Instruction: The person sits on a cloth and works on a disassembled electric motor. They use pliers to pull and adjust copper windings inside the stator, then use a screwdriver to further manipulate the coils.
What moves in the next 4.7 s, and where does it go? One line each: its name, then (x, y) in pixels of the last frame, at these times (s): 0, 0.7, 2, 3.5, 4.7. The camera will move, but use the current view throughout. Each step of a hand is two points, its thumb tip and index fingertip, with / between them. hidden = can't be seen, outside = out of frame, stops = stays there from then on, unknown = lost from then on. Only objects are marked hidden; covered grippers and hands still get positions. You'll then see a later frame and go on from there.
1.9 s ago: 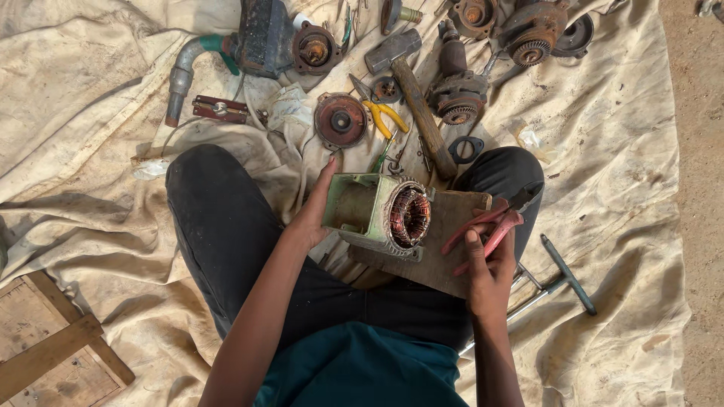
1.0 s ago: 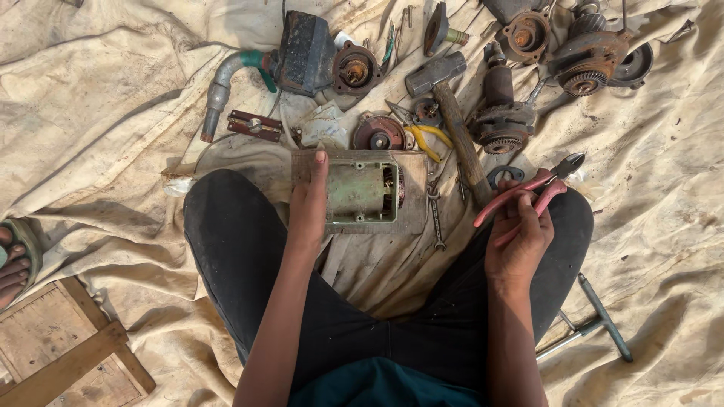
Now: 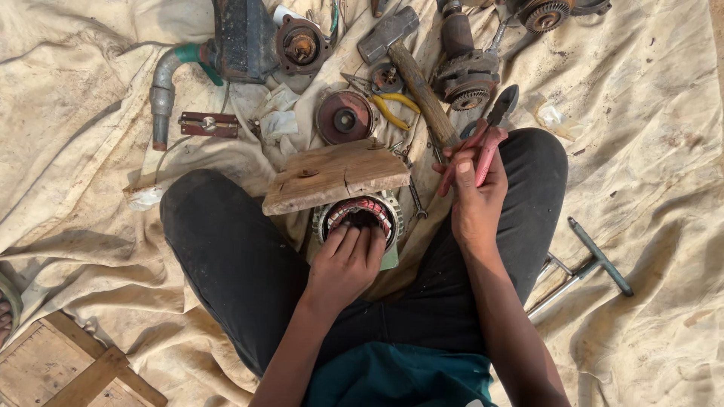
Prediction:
green motor stator housing on a wooden base: (353, 211) (346, 189) (334, 216) (368, 279) (368, 280)
red-handled cutting pliers: (484, 136) (415, 77) (374, 153) (404, 196) (404, 196)
green-handled screwdriver: (382, 154) (382, 154) (382, 154) (382, 154) (520, 271)
left hand: (370, 233)/(373, 224) (381, 257)/(339, 211) (279, 199)/(307, 156) (297, 225)/(317, 196) (262, 235)/(328, 208)
right hand: (469, 168)/(466, 146) (360, 131)/(394, 97) (405, 258)/(382, 173) (427, 244)/(400, 215) (502, 265)/(529, 255)

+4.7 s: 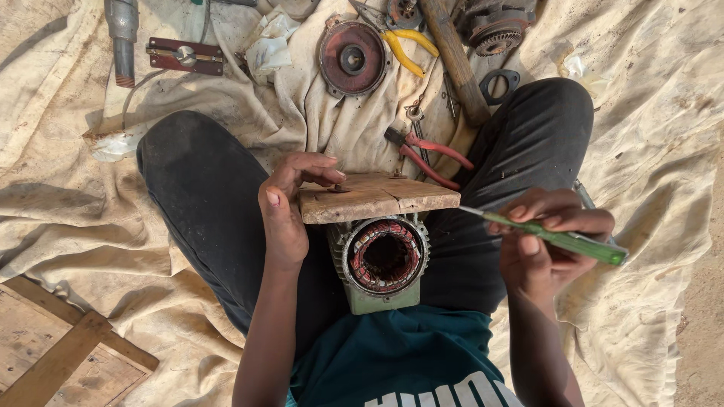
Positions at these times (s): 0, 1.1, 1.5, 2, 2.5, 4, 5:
green-handled screwdriver: (549, 236) (449, 281) (452, 284) (445, 282) (444, 276) (386, 214) hidden
left hand: (265, 193)/(332, 163) (288, 206)/(346, 169) (290, 203)/(347, 167) (299, 202)/(347, 166) (303, 191)/(343, 170) (306, 186)/(346, 160) (273, 169)/(342, 158)
right hand: (524, 228)/(552, 219) (433, 273)/(449, 273) (445, 282)/(446, 265) (433, 273)/(437, 254) (430, 267)/(434, 248) (399, 231)/(381, 202) (390, 240)/(356, 216)

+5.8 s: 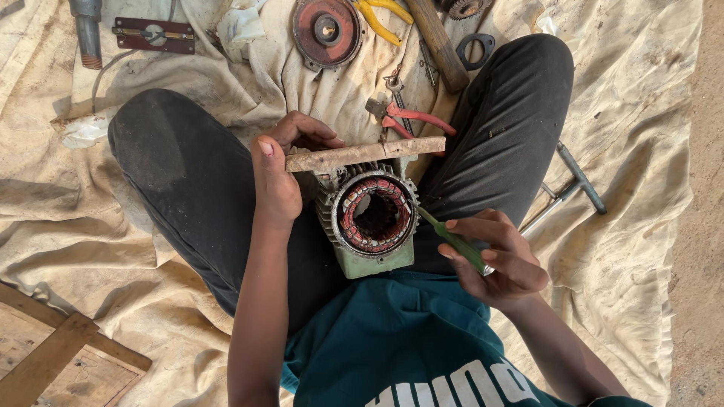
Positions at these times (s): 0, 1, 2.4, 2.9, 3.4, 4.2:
green-handled screwdriver: (452, 239) (400, 232) (449, 211) (412, 218) (436, 202) (426, 181)
left hand: (257, 144)/(328, 141) (255, 136)/(327, 138) (254, 141)/(325, 138) (257, 164)/(326, 142) (256, 164)/(324, 145) (254, 158)/(320, 144)
right hand: (445, 253)/(489, 253) (389, 267)/(389, 264) (444, 228)/(459, 216) (405, 245)/(419, 251) (432, 213)/(441, 210) (421, 187)/(439, 178)

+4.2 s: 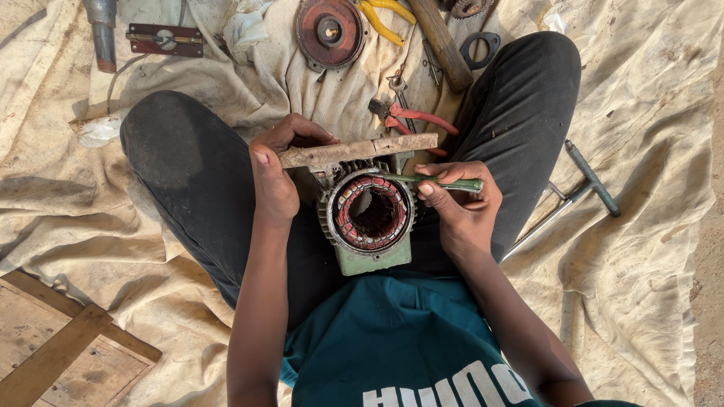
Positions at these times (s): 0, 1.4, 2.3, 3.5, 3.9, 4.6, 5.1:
green-handled screwdriver: (430, 181) (394, 180) (397, 219) (413, 191) (405, 195) (392, 168) (390, 173)
left hand: (255, 157)/(324, 144) (258, 150)/(328, 138) (259, 134)/(337, 136) (268, 125)/(341, 133) (270, 122)/(342, 131) (266, 121)/(337, 121) (271, 121)/(340, 123)
right hand: (425, 187)/(443, 178) (397, 188)/(404, 175) (364, 215)/(372, 208) (411, 200)/(420, 187) (395, 204)/(409, 189) (381, 173)/(407, 144) (391, 180)/(411, 159)

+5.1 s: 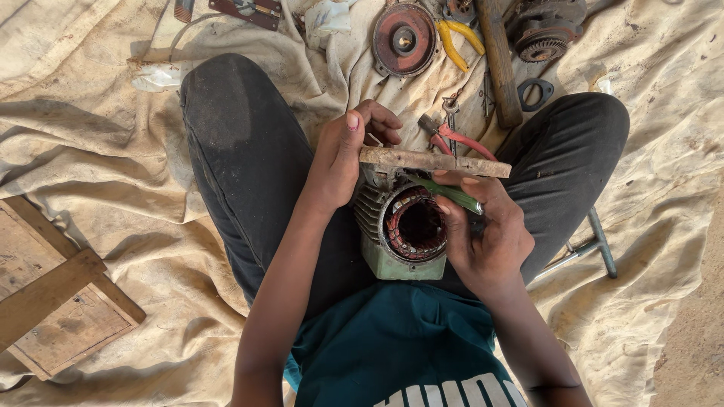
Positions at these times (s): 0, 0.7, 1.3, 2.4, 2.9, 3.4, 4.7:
green-handled screwdriver: (443, 191) (445, 202) (433, 207) (436, 222) (441, 223) (484, 233) (446, 224)
left hand: (345, 113)/(395, 130) (352, 114)/(399, 131) (348, 115)/(396, 132) (366, 166)/(354, 126) (396, 171)/(382, 162) (372, 161)/(359, 161) (376, 198)/(367, 169)
right hand: (440, 197)/(472, 183) (453, 212)/(479, 193) (426, 209)/(443, 193) (431, 243)/(454, 239) (442, 248)/(466, 245) (493, 256)/(529, 247) (438, 229)/(452, 213)

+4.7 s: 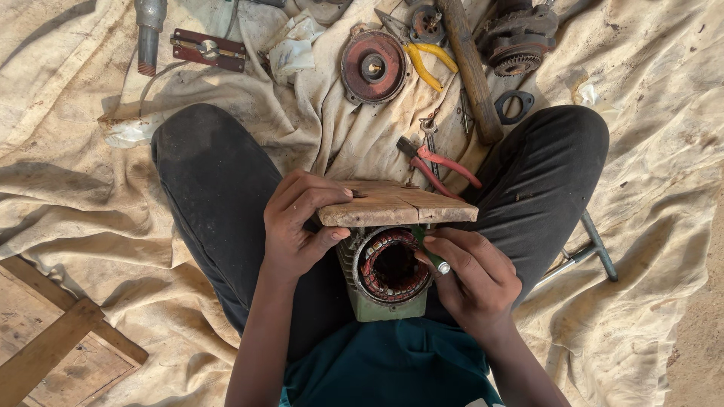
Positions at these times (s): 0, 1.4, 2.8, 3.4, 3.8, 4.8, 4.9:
green motor stator housing on a wooden base: (390, 249) (386, 251) (389, 231) (390, 229) (390, 230) (395, 235) (395, 238)
green-handled screwdriver: (429, 250) (421, 246) (428, 264) (433, 263) (436, 265) (423, 271) (439, 258)
left hand: (352, 234)/(345, 200) (341, 231)/(338, 194) (343, 183)/(334, 162) (345, 180)/(334, 161) (348, 183)/(338, 162) (362, 193)/(345, 168) (362, 196)/(345, 172)
right hand: (421, 255)/(433, 240) (412, 250)/(431, 239) (410, 268)/(424, 262) (415, 266)/(431, 260) (418, 268)/(434, 261) (405, 252)/(422, 261) (414, 239)/(431, 243)

